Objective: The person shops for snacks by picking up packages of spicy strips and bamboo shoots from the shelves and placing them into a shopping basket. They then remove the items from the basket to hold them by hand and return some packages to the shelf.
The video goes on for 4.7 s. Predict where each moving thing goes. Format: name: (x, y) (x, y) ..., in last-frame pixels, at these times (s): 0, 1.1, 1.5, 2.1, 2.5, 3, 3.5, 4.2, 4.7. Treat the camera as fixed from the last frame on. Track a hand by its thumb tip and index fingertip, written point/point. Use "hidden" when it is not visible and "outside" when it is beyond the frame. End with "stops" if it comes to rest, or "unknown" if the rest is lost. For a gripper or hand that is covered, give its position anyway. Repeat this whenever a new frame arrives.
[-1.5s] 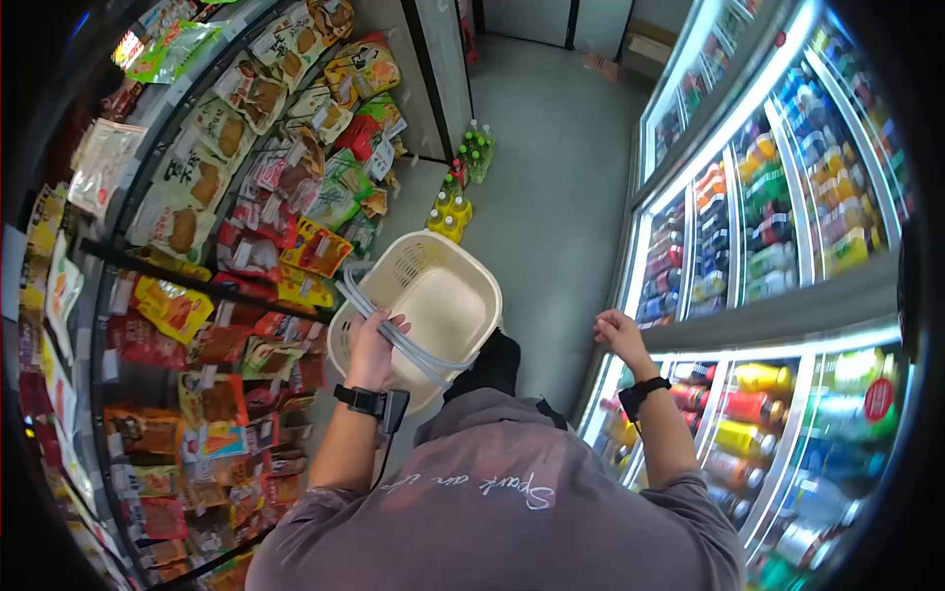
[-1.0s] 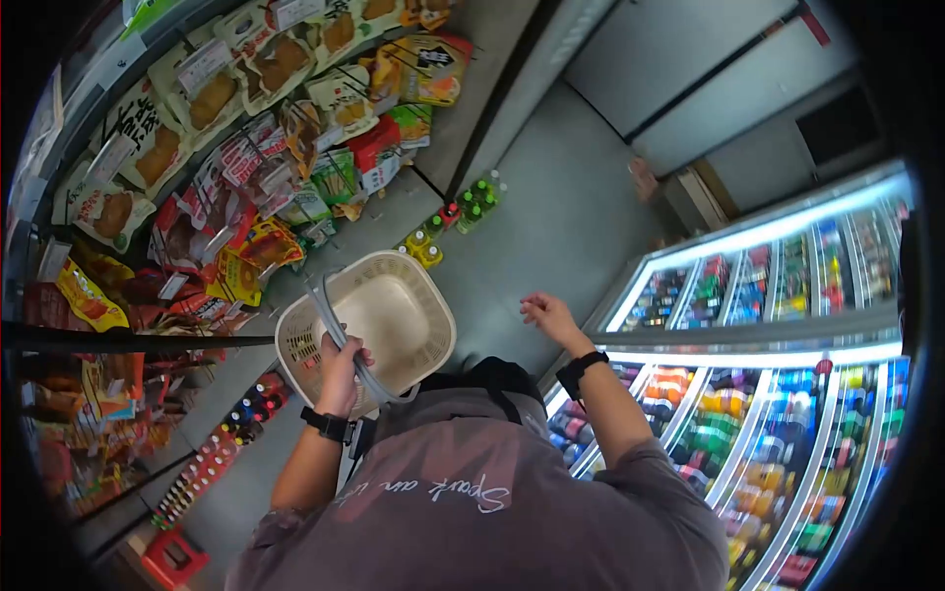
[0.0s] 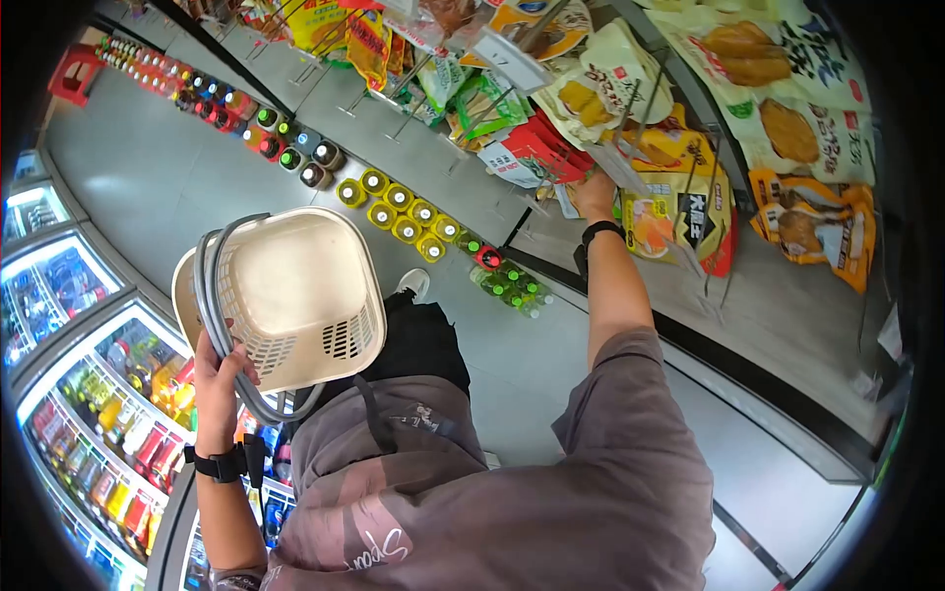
beige plastic shopping basket: (283, 303) (302, 305) (293, 318) (288, 316) (279, 317) (264, 321) (274, 313) (273, 318) (239, 316)
bright green snack packets: hidden (579, 196) (578, 198) (566, 215) (553, 222) (551, 219) (535, 227) (519, 244) (460, 274)
left hand: (240, 348)/(234, 324) (264, 354)/(258, 327) (263, 364)/(256, 337) (255, 358)/(251, 331) (251, 357)/(248, 328) (242, 356)/(240, 333) (246, 349)/(245, 324) (249, 353)/(248, 326) (222, 329)/(226, 304)
right hand: (577, 176)/(593, 161) (592, 167)/(599, 161) (588, 171)/(592, 169) (587, 204)/(583, 200) (576, 207)/(577, 211) (584, 203)/(582, 209) (571, 224)/(570, 232) (546, 236)/(544, 239) (505, 288)/(500, 273)

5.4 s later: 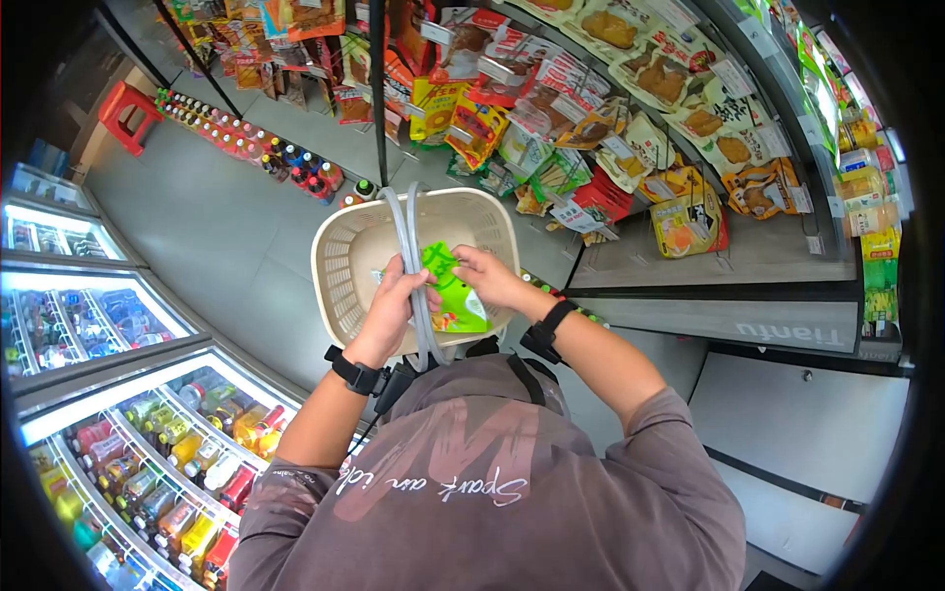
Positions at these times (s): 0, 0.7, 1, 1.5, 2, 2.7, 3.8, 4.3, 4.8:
beige plastic shopping basket: (415, 270) (390, 293) (420, 286) (469, 270) (497, 284) (508, 294) (486, 300) (457, 302) (448, 302)
bright green snack packets: (452, 291) (406, 286) (433, 278) (482, 258) (508, 272) (519, 282) (501, 293) (474, 299) (484, 257)
red and white kelp snack packets: (589, 205) (589, 205) (589, 205) (589, 205) (585, 207) (588, 218) (578, 270) (596, 271) (480, 295)
left hand: (420, 271)/(424, 260) (371, 285)/(387, 273) (390, 285)/(397, 276) (423, 284)/(413, 278) (455, 306)/(449, 305) (468, 317)/(460, 312) (444, 301)/(440, 302) (432, 288)/(431, 291) (436, 283)/(431, 274)
right hand: (452, 270)/(442, 262) (451, 281)/(444, 267) (601, 255)/(598, 251) (619, 218)/(624, 202) (608, 208)/(615, 192) (612, 214)/(611, 212) (597, 269)/(598, 268) (642, 274)/(644, 271) (509, 278)/(511, 274)

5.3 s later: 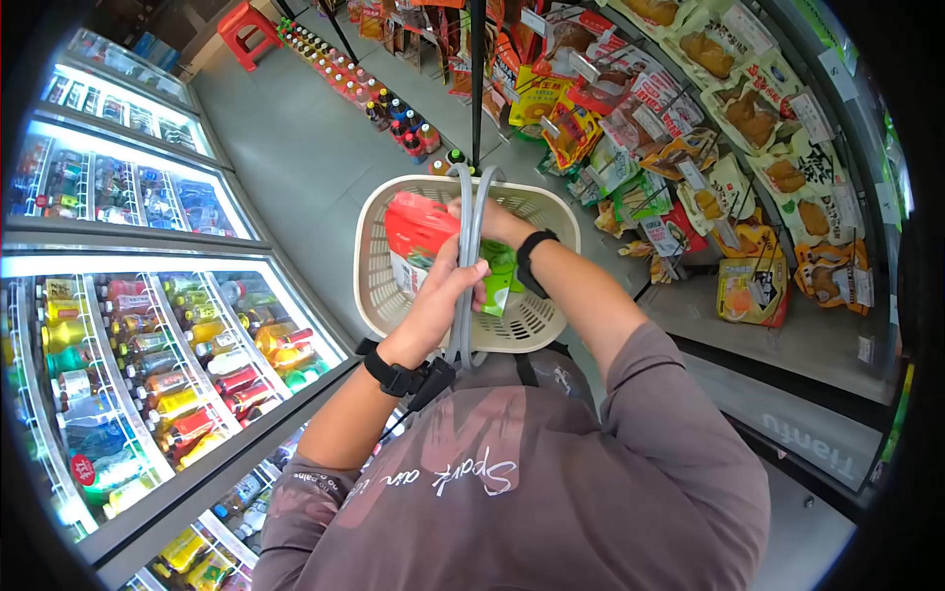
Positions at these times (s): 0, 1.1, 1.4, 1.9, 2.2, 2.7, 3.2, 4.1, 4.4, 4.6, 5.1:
beige plastic shopping basket: (465, 264) (461, 280) (434, 293) (426, 285) (419, 282) (396, 290) (440, 267) (496, 263) (506, 265) (512, 271) (519, 280)
bright green snack packets: (499, 276) (503, 267) (475, 309) (465, 278) (457, 262) (434, 281) (494, 241) (534, 252) (541, 252) (548, 261) (561, 272)
red and white kelp snack packets: (422, 244) (411, 247) (415, 244) (409, 258) (411, 259) (384, 273) (442, 253) (476, 266) (481, 269) (485, 274) (494, 278)
red and white bamboo shoot packets: (672, 232) (672, 232) (672, 232) (672, 232) (672, 232) (672, 232) (672, 232) (672, 232) (670, 237) (670, 238) (657, 263)
left hand: (479, 265)/(481, 239) (464, 284)/(469, 249) (453, 293)/(455, 250) (438, 293)/(441, 248) (411, 291)/(425, 245) (398, 288)/(413, 242) (412, 275)/(418, 236) (422, 271)/(422, 263) (443, 275)/(437, 263) (445, 281)/(443, 271) (452, 275)/(453, 269)
right hand: (449, 219)/(446, 223) (450, 258)/(460, 260) (453, 248)/(447, 240) (446, 231)/(442, 231) (463, 282)/(452, 266) (428, 284)/(426, 294) (465, 265)/(482, 267) (689, 251)/(690, 251) (688, 245)/(692, 245) (687, 246)/(688, 244) (674, 273)/(676, 268)

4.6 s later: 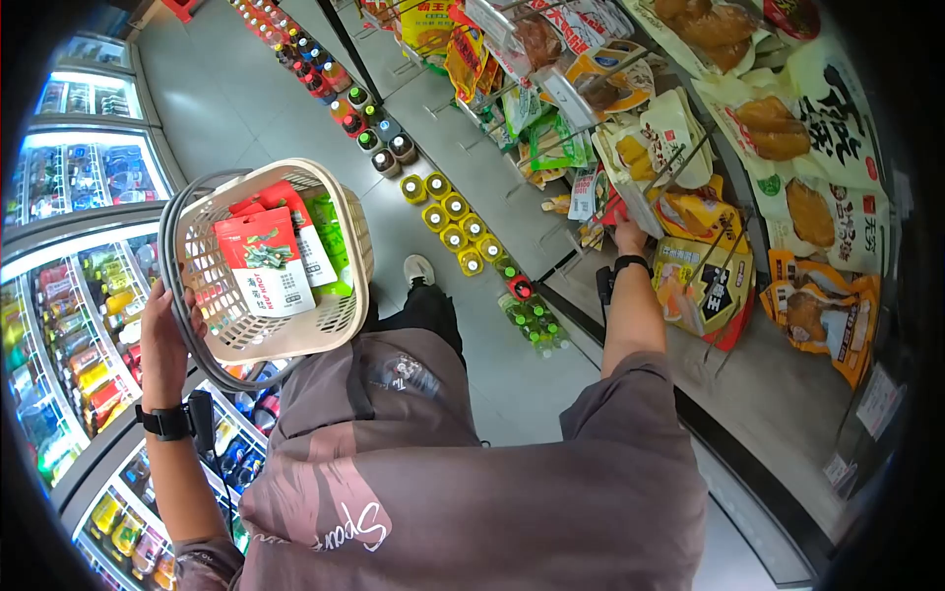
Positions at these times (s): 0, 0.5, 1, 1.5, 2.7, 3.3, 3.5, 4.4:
beige plastic shopping basket: (270, 260) (265, 276) (228, 272) (185, 267) (135, 255) (133, 250) (143, 247) (194, 185)
bright green snack packets: (329, 241) (327, 261) (289, 267) (229, 266) (157, 227) hidden hidden hidden
red and white kelp snack packets: (269, 256) (260, 272) (224, 266) (184, 263) (130, 229) (122, 246) (131, 250) (181, 186)
red and white bamboo shoot packets: (595, 198) (565, 233) (534, 258) (430, 288) (155, 271) (156, 242) (168, 240) (231, 180)
left hand: (165, 291)/(180, 273) (169, 285)/(187, 269) (155, 270)/(175, 252) (143, 252)/(165, 237) (107, 227)/(129, 221) (105, 246)/(125, 227) (112, 241)/(132, 223) (104, 214)/(120, 206)
right hand: (620, 211)/(622, 209) (589, 246)/(595, 239) (558, 268)/(561, 262) (495, 296)/(496, 293) (200, 260)/(204, 258) (243, 210)/(251, 203) (351, 207)/(359, 205) (577, 146)/(583, 158)

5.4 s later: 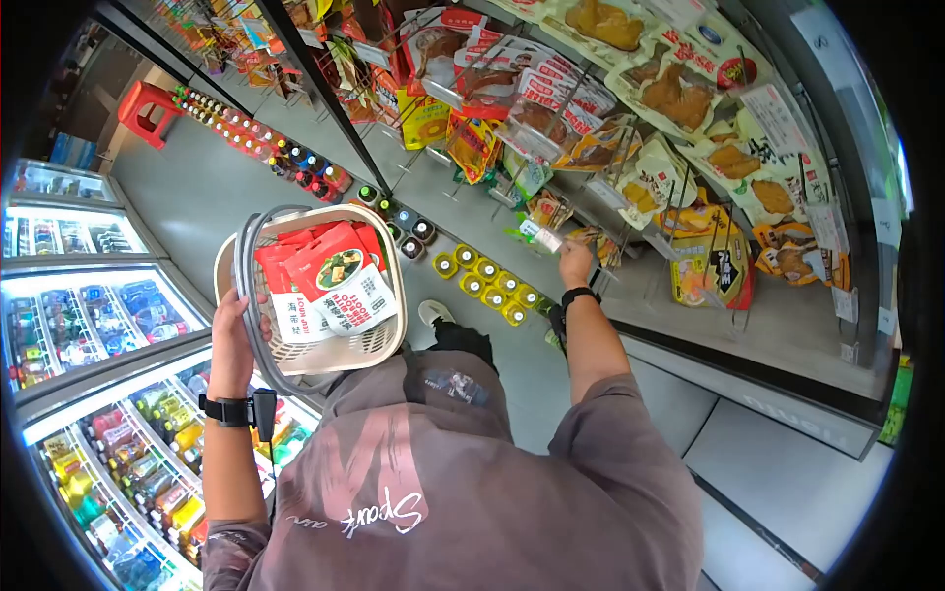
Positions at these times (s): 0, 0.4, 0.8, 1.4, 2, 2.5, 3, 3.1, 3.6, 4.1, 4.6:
beige plastic shopping basket: (314, 290) (295, 279) (255, 289) (214, 300) (203, 292) (257, 277) (264, 257) (264, 254) (282, 247) (273, 240) (255, 243)
red and white kelp snack packets: (292, 291) (275, 278) (239, 293) (184, 281) (171, 274) (227, 258) (232, 238) (233, 239) (246, 230) (239, 217) (224, 221)
red and white bamboo shoot packets: (344, 281) (323, 270) (278, 280) (210, 257) (213, 252) (267, 236) (267, 214) (270, 211) (287, 203) (284, 195) (270, 200)
green bamboo shoot packets with clear window: (537, 235) (514, 250) (443, 288) (241, 285) (218, 295) (271, 288) (279, 269) (280, 268) (297, 262) (288, 254) (271, 256)
white snack pouches with green edges: (527, 174) (527, 174) (527, 174) (527, 174) (527, 174) (527, 174) (527, 174) (522, 172) (518, 169) (500, 184) (482, 195)
left hand: (239, 297)/(252, 287) (234, 279)/(247, 270) (216, 281)/(231, 272) (194, 281)/(212, 270) (184, 282)/(203, 272) (196, 276)/(212, 274) (175, 281)/(192, 277) (178, 279)/(195, 275) (191, 261)/(209, 261) (193, 244)/(210, 244) (190, 245)/(207, 245)
right hand: (562, 248)/(562, 244) (538, 265)/(538, 261) (487, 281)/(484, 274) (277, 264)/(280, 264) (301, 289)/(311, 279) (530, 203)/(536, 203) (545, 179)/(543, 182) (543, 181)/(541, 185) (533, 171)/(539, 172) (522, 193)/(527, 192) (513, 211)/(520, 206)

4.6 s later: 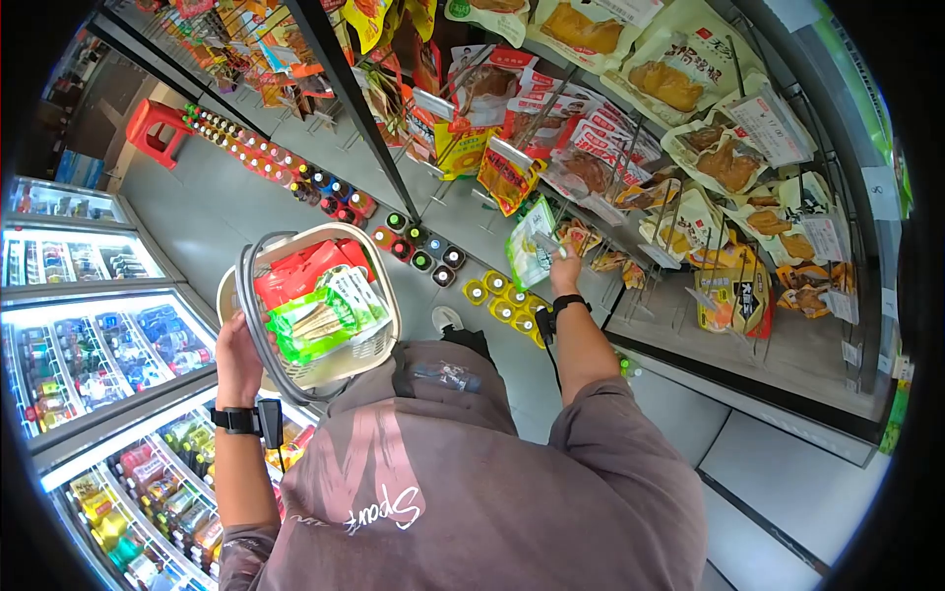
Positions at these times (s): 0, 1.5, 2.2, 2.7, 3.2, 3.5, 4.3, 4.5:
beige plastic shopping basket: (312, 307) (265, 311) (220, 316) (222, 316) (253, 300) (266, 282) (267, 280) (257, 274)
red and white kelp snack packets: (275, 285) (226, 289) (182, 292) hidden hidden hidden hidden hidden
red and white bamboo shoot packets: (323, 262) (276, 270) (231, 267) (241, 279) (277, 259) (282, 234) (272, 237) (265, 229)
green bamboo shoot packets with clear window: (326, 316) (283, 316) (252, 330) (270, 317) (286, 305) (302, 275) (299, 271) (292, 266)
white snack pouches with green edges: (532, 244) (107, 363) (197, 319) (216, 308) (215, 304) (251, 285) (254, 295) (245, 285)
orange and yellow spicy strip packets: (508, 176) (508, 176) (508, 176) (508, 176) (508, 176) (508, 176) (500, 178) (491, 188)
left hand: (240, 313)/(257, 310) (237, 293)/(254, 294) (210, 309)/(234, 289) (202, 313)/(227, 296) (215, 298)/(235, 294) (199, 298)/(217, 292) (187, 306)/(205, 301) (180, 297)/(198, 293)
right hand: (554, 250)/(559, 244) (365, 279)/(375, 278) (273, 270)/(279, 267) (301, 313)/(306, 277) (472, 234)/(473, 231) (514, 200)/(526, 197) (522, 182)/(530, 176) (513, 192)/(520, 186)

